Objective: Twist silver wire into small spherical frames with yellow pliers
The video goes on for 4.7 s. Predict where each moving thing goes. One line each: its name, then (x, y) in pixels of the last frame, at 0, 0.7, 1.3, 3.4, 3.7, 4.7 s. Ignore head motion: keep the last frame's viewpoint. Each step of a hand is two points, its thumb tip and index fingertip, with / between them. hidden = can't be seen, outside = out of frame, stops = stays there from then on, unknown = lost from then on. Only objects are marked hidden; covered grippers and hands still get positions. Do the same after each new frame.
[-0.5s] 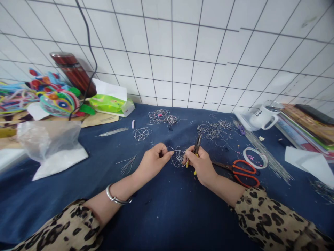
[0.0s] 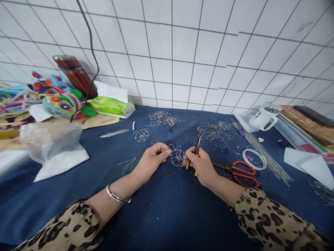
yellow-handled pliers: (196, 153) (197, 153) (194, 153) (193, 146) stops
silver wire spherical frame: (177, 156) (179, 156) (176, 161) (173, 162) stops
left hand: (171, 151)/(170, 154) (175, 158)/(174, 157) (171, 153)/(169, 153) (134, 154)/(132, 154) (132, 160)/(128, 158) (171, 160)/(171, 152)
right hand: (188, 151)/(190, 153) (189, 151)/(190, 153) (187, 156)/(186, 159) (188, 150)/(187, 152) stops

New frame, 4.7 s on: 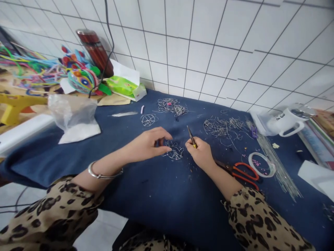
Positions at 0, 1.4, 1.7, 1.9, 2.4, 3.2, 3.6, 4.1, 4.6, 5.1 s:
yellow-handled pliers: (193, 140) (188, 140) (187, 139) (189, 142) (196, 142) (198, 148) stops
silver wire spherical frame: (174, 151) (127, 122) stops
silver wire spherical frame: (149, 120) (149, 120) (149, 120) (150, 119) (160, 120) (177, 155) (179, 156) (178, 152) (175, 143) (172, 141)
left hand: (169, 148)/(171, 141) (125, 118)/(128, 114) unknown
right hand: (189, 144)/(188, 145) (186, 144)/(187, 147) (186, 145)/(186, 147) (186, 145)/(187, 147) (192, 146)/(195, 144) (188, 159)/(186, 156) (185, 159)/(184, 151) (183, 155)/(184, 145) (181, 146)/(181, 136) (179, 144)/(179, 141)

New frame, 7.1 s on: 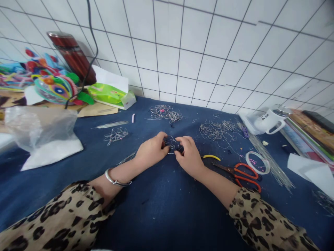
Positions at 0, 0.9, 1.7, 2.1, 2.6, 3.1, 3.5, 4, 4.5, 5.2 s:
bunch of short silver wires: (127, 158) hidden (130, 155) (131, 155) (162, 159) (185, 162) (186, 167) (185, 164) (168, 164) hidden
left hand: (167, 147)/(168, 138) (161, 142)/(162, 136) (128, 158)/(127, 157) (127, 159)/(124, 160) (160, 162)/(159, 164) (183, 171)/(187, 171) (184, 171)/(185, 165) (185, 169)/(184, 165) (167, 163)/(168, 166) (169, 162)/(170, 162)
right hand: (180, 151)/(176, 139) (177, 153)/(172, 148) (192, 140)/(187, 134) (197, 156)/(193, 149) (192, 170)/(186, 163) (193, 169)/(185, 159) (190, 169)/(187, 167) (187, 164)/(186, 163) (184, 168)/(179, 166) (183, 167)/(179, 162)

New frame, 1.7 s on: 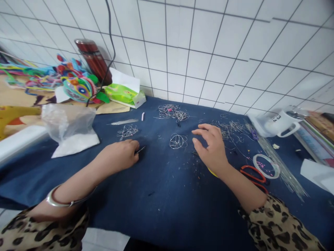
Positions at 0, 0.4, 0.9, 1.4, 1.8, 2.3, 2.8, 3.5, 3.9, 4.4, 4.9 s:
bunch of short silver wires: (140, 150) (141, 150) (169, 156) (192, 159) (192, 164) (191, 161) (174, 159) hidden hidden hidden hidden
short silver wire piece: hidden hidden hidden hidden hidden hidden hidden (179, 161) (185, 165) (190, 164) (196, 162)
left hand: (137, 153)/(137, 152) (137, 153)/(134, 155) (167, 158)/(166, 160) (188, 168)/(191, 169) (189, 168)/(190, 163) (190, 167)/(189, 163) (173, 159)/(174, 163) (174, 159)/(176, 159) (183, 166)/(183, 166) (183, 166)/(180, 169) (189, 161)/(188, 164)
right hand: (197, 139)/(193, 133) (202, 155)/(198, 147) (196, 168)/(191, 161) (197, 167)/(190, 157) (195, 167)/(191, 164) (192, 162)/(191, 161) (189, 166)/(184, 163) (188, 165)/(184, 160) (189, 169)/(184, 167) (194, 167)/(192, 171) (198, 166)/(195, 166)

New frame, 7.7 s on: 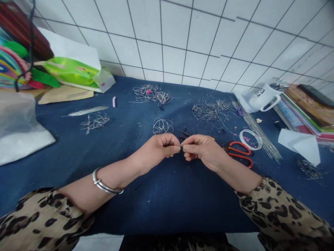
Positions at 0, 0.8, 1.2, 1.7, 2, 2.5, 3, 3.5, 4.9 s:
short silver wire piece: (181, 146) (182, 146) (182, 148) (182, 149) (179, 154) (174, 158) (174, 158) (174, 158) hidden
left hand: (180, 149)/(179, 149) (182, 148)/(181, 149) (182, 148)/(181, 149) (182, 148)/(181, 150) (165, 143)/(166, 146) (157, 149)/(154, 151) (152, 148)/(149, 150) (155, 148)/(154, 152) (164, 152)/(162, 158)
right hand: (184, 147)/(183, 145) (184, 145)/(183, 144) (184, 147)/(185, 147) (183, 146)/(185, 147) (179, 152)/(179, 152) (179, 151)/(177, 149) (178, 152)/(176, 151) (177, 153)/(172, 152) (180, 153)/(175, 153)

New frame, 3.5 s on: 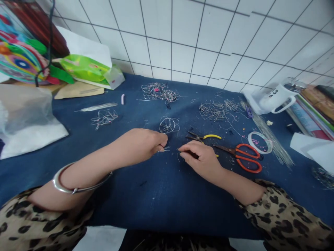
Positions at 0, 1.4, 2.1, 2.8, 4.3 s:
short silver wire piece: hidden (179, 152) (183, 147) (183, 155) (186, 145)
left hand: (162, 147)/(161, 150) (170, 151)/(169, 157) (178, 148)/(180, 153) (178, 153)/(183, 158) (187, 148)/(184, 147)
right hand: (184, 153)/(178, 152) (186, 153)/(182, 153) (190, 149)/(188, 151) (188, 156)/(185, 158) (189, 144)/(188, 147)

